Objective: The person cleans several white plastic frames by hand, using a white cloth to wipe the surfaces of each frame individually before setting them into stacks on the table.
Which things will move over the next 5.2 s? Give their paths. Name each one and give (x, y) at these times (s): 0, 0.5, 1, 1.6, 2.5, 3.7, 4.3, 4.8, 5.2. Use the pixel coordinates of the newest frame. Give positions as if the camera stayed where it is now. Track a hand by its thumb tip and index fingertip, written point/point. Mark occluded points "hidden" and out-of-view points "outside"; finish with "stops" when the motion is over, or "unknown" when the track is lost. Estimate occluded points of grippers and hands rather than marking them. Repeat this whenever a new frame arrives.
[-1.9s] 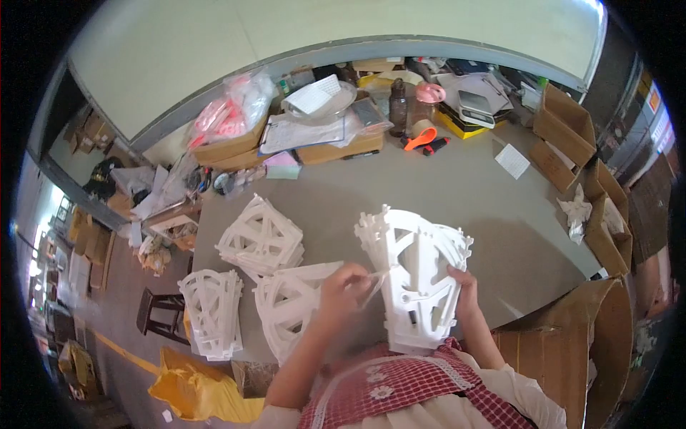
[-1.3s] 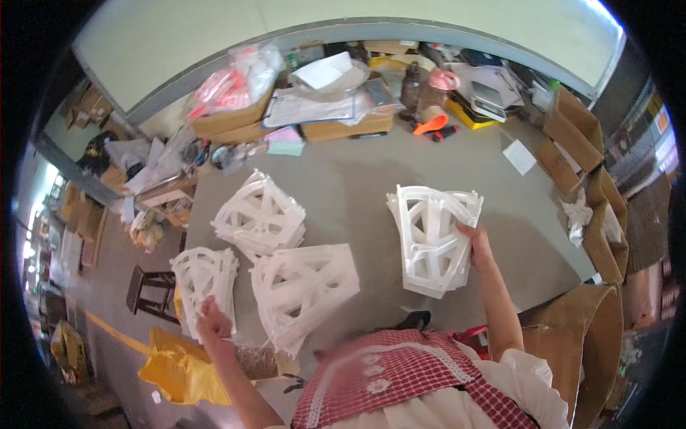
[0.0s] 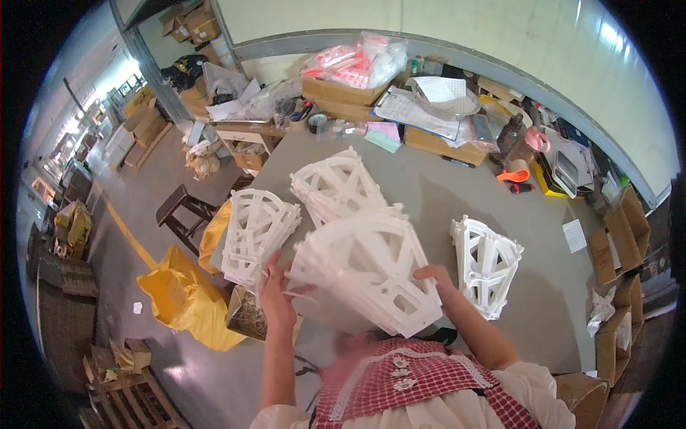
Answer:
stack of white plastic frames: (370, 268) (455, 244) (459, 246) (444, 255) (441, 256) (445, 268) (448, 266) (440, 267) (442, 266)
thin white plastic strips: (295, 295) (336, 253) (339, 252) (335, 309) (333, 260) (346, 291) (354, 289) (359, 298) (355, 285)
left hand: (272, 267)/(280, 254) (376, 254)/(369, 256) (369, 266)/(364, 266) (349, 284)/(347, 293) (359, 276)/(355, 271) (367, 302)/(362, 292) (391, 300)/(379, 297) (392, 315)/(386, 310) (382, 299)/(385, 299)
right hand: (418, 273)/(401, 273) (458, 286)/(462, 257) (449, 294)/(460, 261) (449, 299)/(454, 262) (447, 299)/(456, 269) (457, 299)/(458, 263) (451, 299)/(457, 264) (449, 298)/(457, 269) (452, 293)/(459, 265)

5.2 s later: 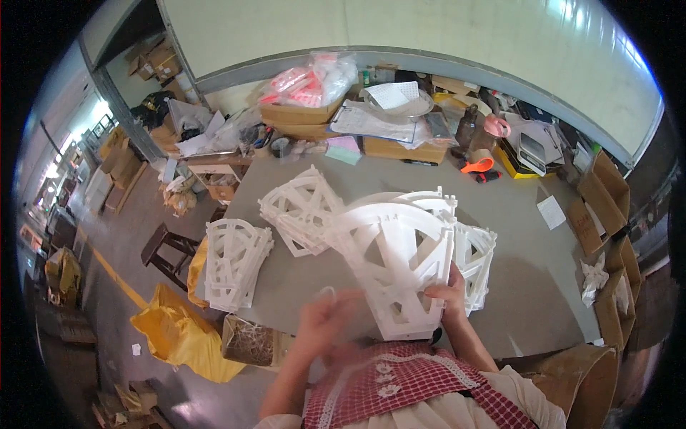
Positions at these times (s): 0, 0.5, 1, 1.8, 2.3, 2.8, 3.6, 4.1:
stack of white plastic frames: (399, 263) (393, 264) (388, 266) (386, 268) (383, 264) (404, 255) (357, 282) (309, 295)
thin white plastic strips: (327, 294) (325, 287) (339, 305) (310, 305) (339, 310) (292, 282) (319, 329) (281, 332)
left hand: (354, 304)/(358, 304) (360, 291)/(348, 291) (356, 318)/(351, 318) (345, 311)/(337, 312) (377, 333)/(387, 316) (327, 286)/(327, 274) (319, 330)/(327, 321) (299, 347)/(294, 345)
right hand: (428, 291)/(433, 262) (421, 299)/(431, 267) (428, 295)/(428, 266) (425, 302)/(433, 268) (418, 304)/(427, 269) (441, 283)/(430, 273) (431, 294)/(415, 269) (401, 296)/(392, 283)

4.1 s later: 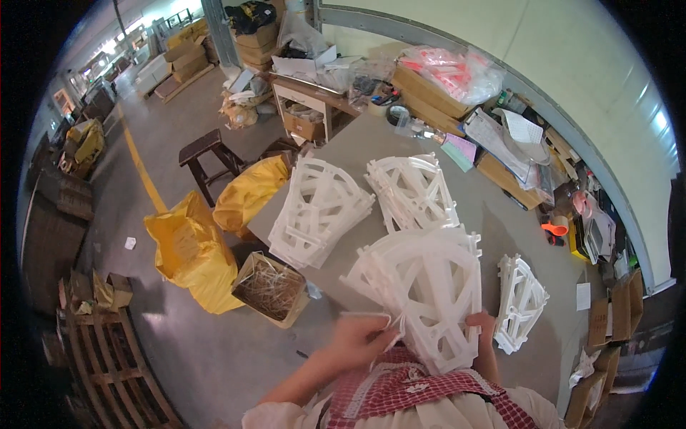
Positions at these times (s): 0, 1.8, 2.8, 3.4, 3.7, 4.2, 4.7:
stack of white plastic frames: (422, 292) (524, 312) (528, 298) stops
white cloth: (584, 367) (584, 367) (582, 357) (615, 274) (491, 169) (437, 193) (427, 178)
left hand: (393, 342)/(385, 337) (405, 291)/(401, 293) (439, 280)/(432, 275) (411, 258)/(418, 238) (409, 261)/(423, 240) (415, 271)/(419, 250) (365, 288)/(366, 271)
right hand: (480, 318)/(472, 302) (526, 337)/(512, 334) (565, 368)/(570, 367) (618, 292)/(618, 274) (484, 163)/(488, 153) (447, 229)/(439, 213) (435, 213)/(426, 198)

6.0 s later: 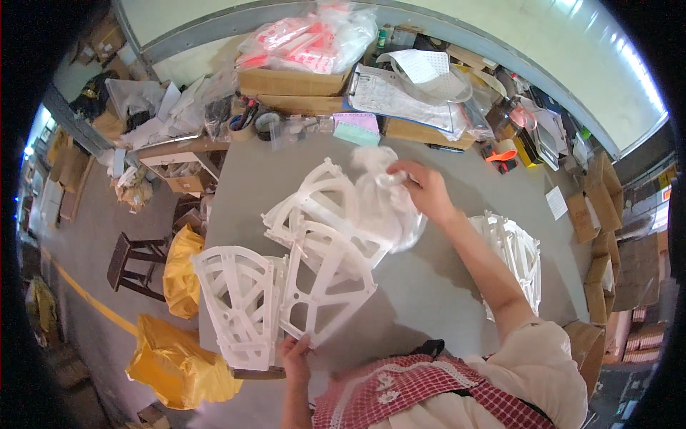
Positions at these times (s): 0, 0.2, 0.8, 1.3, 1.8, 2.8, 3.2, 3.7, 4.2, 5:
stack of white plastic frames: (325, 217) (325, 217) (325, 217) (325, 217) (325, 217) (329, 247) (329, 262) (339, 248) (342, 260) (339, 266)
white cloth: (386, 198) (357, 183) (340, 197) (394, 241) (379, 274) (391, 226) (361, 250) (332, 303) (339, 339) (378, 195)
left hand: (306, 338)/(308, 335) (308, 336)/(309, 331) (292, 340)/(294, 335) (279, 335)/(289, 343) (289, 336)/(299, 339) (297, 312)/(304, 307) (279, 326)/(281, 315) (280, 329)/(281, 322) (293, 327)/(296, 311) (291, 329)/(295, 317)
right hand: (396, 195)/(388, 176) (343, 222)/(336, 196) (343, 212)/(334, 200) (390, 266)/(376, 270) (380, 308)/(371, 306) (397, 259)/(387, 246) (381, 265)/(375, 254) (346, 298)/(320, 295) (363, 339)/(344, 336) (376, 227)/(371, 209)

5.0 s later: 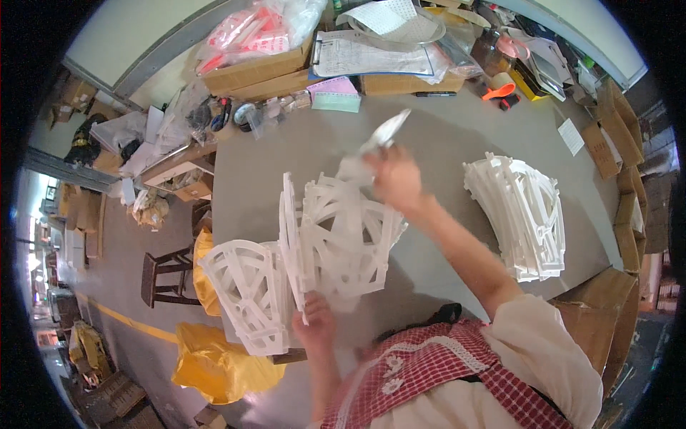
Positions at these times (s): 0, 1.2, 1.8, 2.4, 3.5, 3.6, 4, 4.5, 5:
stack of white plastic frames: (338, 238) (347, 247) (344, 245) (349, 229) stops
white cloth: (367, 157) (442, 158) (341, 183) (251, 269) (279, 283) (277, 239) (249, 215) (282, 262) (261, 254)
left hand: (299, 310)/(303, 297) (301, 300)/(307, 295) (340, 322)/(337, 307) (279, 337)/(250, 335) (282, 335)/(254, 333) (281, 334)/(252, 333) (297, 292)/(264, 281) (304, 277)/(280, 269) (219, 320)/(211, 313)
right hand: (371, 190)/(362, 172) (445, 185)/(436, 171) (368, 201)/(351, 159) (263, 258)/(246, 260) (297, 274)/(280, 276) (297, 233)/(276, 236) (269, 210)/(243, 209) (276, 251)/(268, 232) (284, 270)/(267, 250)

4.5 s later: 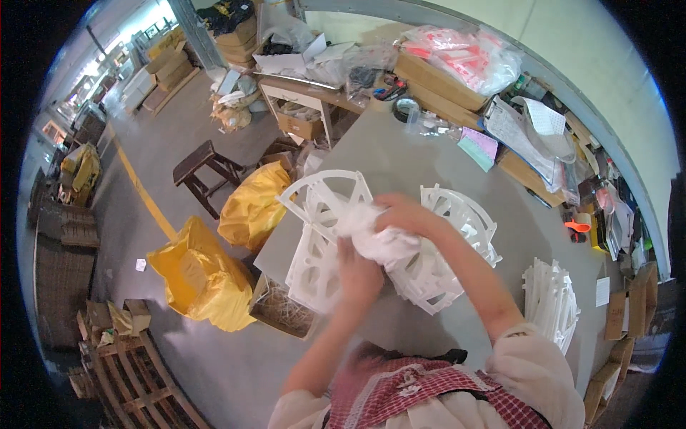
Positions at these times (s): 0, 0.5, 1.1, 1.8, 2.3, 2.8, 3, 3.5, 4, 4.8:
stack of white plastic frames: (326, 238) (335, 249) (335, 249) (340, 251) (333, 251) (331, 253) (334, 253) (345, 237) (331, 246) (337, 252)
white cloth: (377, 236) (361, 217) (383, 211) (401, 207) (313, 268) (319, 315) (354, 265) (409, 248) (426, 228) (390, 305)
left hand: (376, 261)/(362, 241) (289, 240)/(284, 228) (303, 290)/(298, 283) (304, 306)/(299, 289) (274, 292)/(275, 276) (282, 290)/(284, 282) (298, 298)/(298, 287) (351, 299)/(341, 283) (308, 284)/(284, 262) (299, 307)/(297, 280)
right hand: (383, 224)/(382, 205) (369, 243)/(368, 218) (399, 228)/(386, 212) (414, 223)/(411, 198) (348, 287)/(341, 281) (331, 344)/(327, 338) (387, 281)/(373, 278) (424, 254)/(412, 246) (440, 240)/(439, 218) (391, 301)/(380, 286)

